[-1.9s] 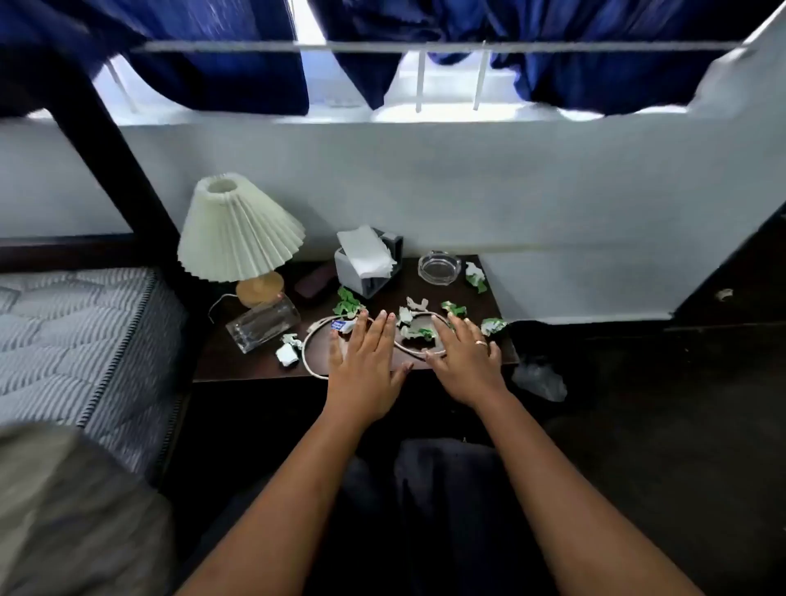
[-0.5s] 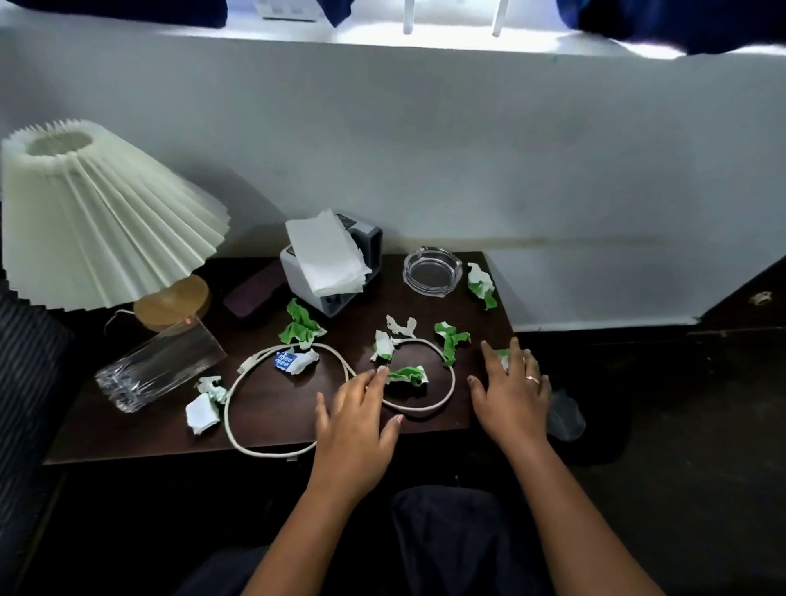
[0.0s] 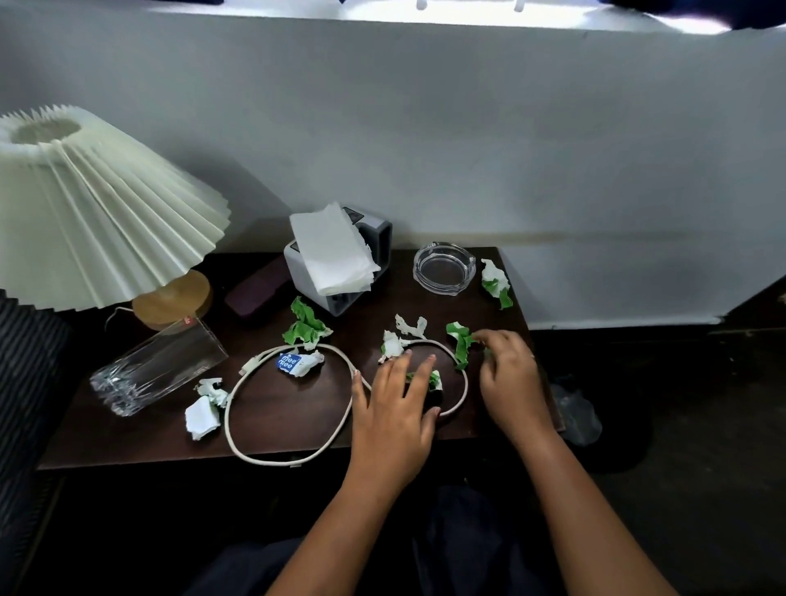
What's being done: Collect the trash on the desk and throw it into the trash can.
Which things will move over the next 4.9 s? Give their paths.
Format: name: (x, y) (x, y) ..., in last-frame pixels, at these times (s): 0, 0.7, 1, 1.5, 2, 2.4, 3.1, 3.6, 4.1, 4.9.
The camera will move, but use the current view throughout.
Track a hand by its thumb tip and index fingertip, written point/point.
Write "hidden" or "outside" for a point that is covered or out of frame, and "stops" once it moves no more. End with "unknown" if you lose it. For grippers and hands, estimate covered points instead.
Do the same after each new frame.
small white crumpled paper: (392, 345) (392, 345) (393, 342) (398, 346) (400, 335) (410, 347) hidden hidden hidden hidden
torn white paper strip: (411, 326) (411, 326) (411, 326) (420, 331) (443, 320) hidden hidden hidden hidden hidden
green and white crumpled paper: (496, 283) (496, 283) (496, 283) (496, 283) (496, 283) (492, 276) (481, 303) (397, 315) (361, 340) (295, 379)
white paper wad: (203, 418) (203, 418) (203, 418) (203, 418) (203, 418) (203, 418) (203, 418) (203, 418) (203, 418) (213, 404)
left hand: (438, 409)/(428, 356) (394, 378)/(411, 354) (398, 354)/(386, 354) (385, 354)/(389, 334) (398, 340)/(394, 342) (413, 341)/(404, 349) (411, 323)/(408, 318) (318, 327)/(306, 309) (297, 299)/(288, 331) (230, 416)/(201, 403)
right hand: (493, 358)/(474, 331) (452, 324)/(465, 347) (432, 330)/(412, 312) (427, 322)/(422, 324) (438, 304)/(446, 325) (498, 304)/(492, 274) (460, 305)/(478, 306) (361, 304)/(387, 311) (331, 337)/(338, 335) (282, 382)/(294, 382)

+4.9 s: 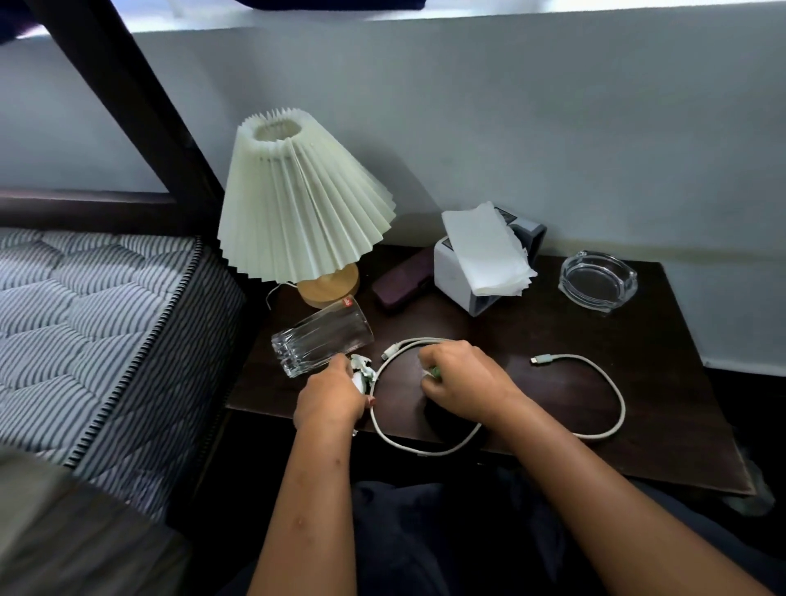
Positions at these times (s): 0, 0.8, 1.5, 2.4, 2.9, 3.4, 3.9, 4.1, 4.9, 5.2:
green and white crumpled paper: (434, 372) (455, 362) (476, 352) (520, 331) (567, 329) (714, 373) outside outside (782, 470) (756, 482)
white paper wad: (360, 382) (364, 381) (439, 357) (509, 319) hidden hidden hidden hidden hidden hidden
left hand: (372, 396)/(349, 379) (360, 384)/(345, 370) (430, 330)/(436, 355) (483, 285)/(509, 302) (582, 297)/(598, 304) (712, 323)/(732, 311) outside outside (699, 342)/(708, 325) (537, 305)/(549, 292)
right hand: (427, 374)/(440, 376) (396, 383)/(362, 358) (477, 324)/(497, 319) (515, 303)/(501, 311) (600, 291)/(566, 299) (731, 301)/(705, 326) outside outside (735, 301)/(709, 303) (575, 267)/(563, 254)

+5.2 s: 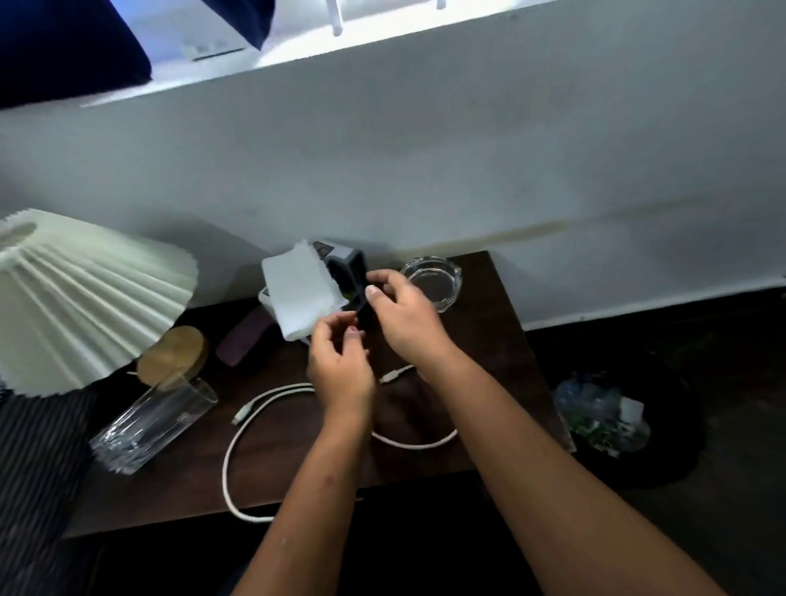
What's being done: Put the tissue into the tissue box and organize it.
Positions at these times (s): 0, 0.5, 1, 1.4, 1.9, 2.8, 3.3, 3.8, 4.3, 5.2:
stack of white tissues: (301, 290) (291, 287) (284, 286) (378, 267) (420, 279) (388, 275) (388, 275) (388, 275) (388, 275) (373, 259)
gray plastic tissue box: (329, 288) (329, 288) (329, 288) (329, 288) (322, 288) (332, 282) (335, 276) (332, 306) stops
left hand: (351, 332)/(355, 318) (288, 342)/(275, 331) (283, 334)/(263, 322) (318, 319)/(302, 298) (318, 322)/(307, 297) (309, 314)/(322, 306) (246, 307)/(239, 300) (291, 319)/(276, 307) (298, 322)/(260, 296) (347, 337)/(337, 316)
right hand: (370, 288)/(365, 276) (315, 308)/(311, 275) (311, 302)/(309, 286) (406, 274)/(403, 256) (424, 294)/(442, 275) (328, 295)/(342, 297) (372, 309)/(345, 308) (373, 324)/(339, 330) (356, 311)/(341, 285) (384, 262)/(379, 262)

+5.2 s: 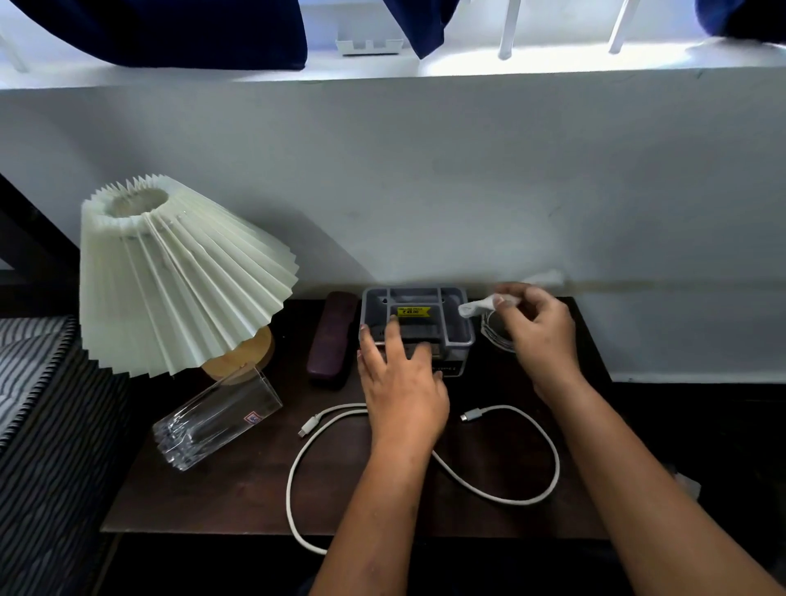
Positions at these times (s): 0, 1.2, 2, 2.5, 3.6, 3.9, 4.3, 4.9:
stack of white tissues: (506, 295) (428, 309) (434, 276) (446, 277) (442, 276) (451, 276) (449, 278) (440, 282)
gray plastic tissue box: (416, 328) (446, 374) stops
left hand: (439, 366)/(427, 341) (412, 326)/(399, 306) (432, 313)/(422, 286) (435, 326)/(424, 264) (422, 336)/(429, 280) (414, 335)/(415, 286) (427, 327)/(409, 297) (415, 323)/(409, 321)
right hand: (495, 296)/(491, 296) (449, 321)/(441, 301) (454, 341)/(432, 264) (454, 316)/(443, 280) (463, 329)/(460, 274) (469, 329)/(458, 286) (460, 326)/(455, 297) (465, 328)/(455, 296)

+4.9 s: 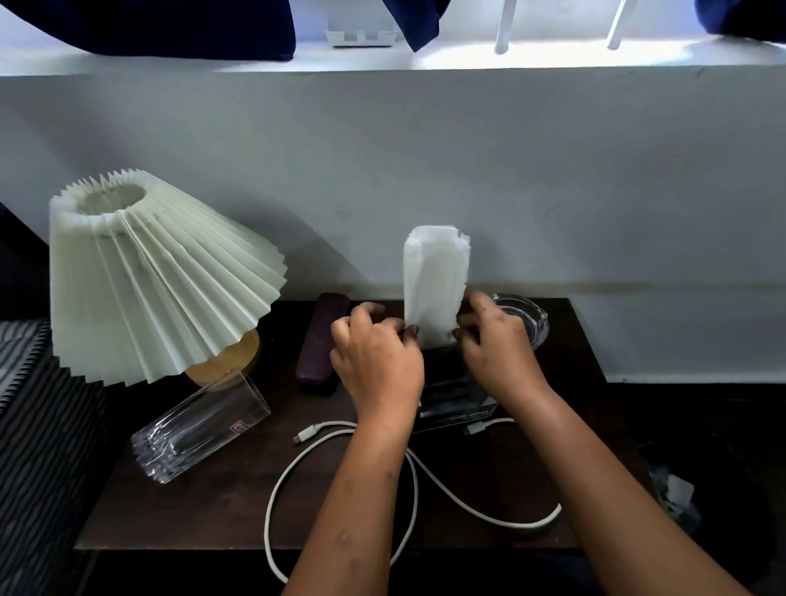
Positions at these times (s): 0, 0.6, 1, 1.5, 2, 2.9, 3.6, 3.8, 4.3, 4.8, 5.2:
stack of white tissues: (435, 284) (431, 292) (447, 304) (433, 302) (430, 303) (433, 309) (436, 313) (441, 313) (440, 319) (438, 316) (409, 281)
gray plastic tissue box: (445, 382) (445, 382) (445, 382) (445, 382) (445, 382) (445, 382) (445, 382) (445, 382) (445, 382) (438, 376) (412, 337)
left hand: (408, 325)/(402, 323) (415, 320)/(410, 319) (414, 327)/(412, 322) (410, 321)/(401, 317) (411, 323)/(400, 318) (412, 325)/(405, 320) (415, 328)/(408, 322) (418, 332)/(412, 324) (417, 323)/(412, 325) (442, 405)/(374, 314) (395, 369)/(366, 343)
right hand: (460, 330)/(450, 297) (450, 336)/(446, 309) (450, 327)/(450, 324) (449, 319)/(450, 303) (450, 319)/(449, 310) (454, 324)/(451, 320) (455, 324)/(455, 322) (452, 329)/(458, 323) (459, 320)/(456, 315) (463, 426)/(465, 308) (445, 364)/(446, 304)

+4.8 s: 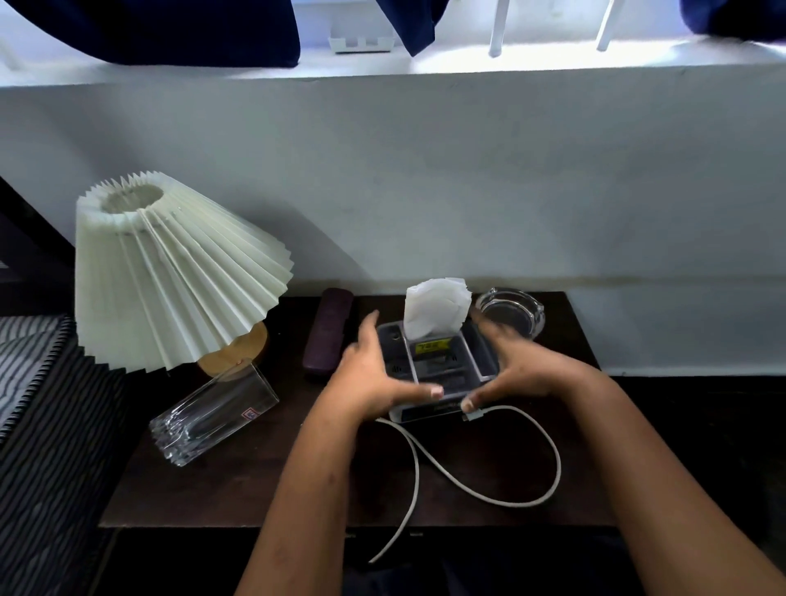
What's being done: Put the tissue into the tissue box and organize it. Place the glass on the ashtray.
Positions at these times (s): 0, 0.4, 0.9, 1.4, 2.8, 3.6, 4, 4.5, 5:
stack of white tissues: (436, 308) (409, 276) (420, 248) (411, 246) (405, 237) stops
gray plastic tissue box: (436, 364) (412, 329) (416, 298) (407, 296) (400, 290) stops
clear drinking glass: (214, 413) (214, 413) (214, 413) (214, 413) (214, 413) (214, 413) (251, 391) (360, 318) (466, 305)
left hand: (441, 391)/(376, 307) (396, 359)/(369, 335) (411, 349)/(360, 290) (394, 358)/(354, 292) (366, 347)/(342, 289) (274, 376)/(267, 328) (251, 409)/(227, 360) (373, 350)/(329, 290) (485, 303)/(431, 262)
right hand: (461, 411)/(463, 302) (444, 355)/(445, 298) (444, 326)/(455, 279) (431, 329)/(454, 279) (431, 304)/(465, 256) (276, 402)/(266, 383) (262, 404)/(254, 380) (346, 348)/(366, 295) (463, 336)/(459, 287)

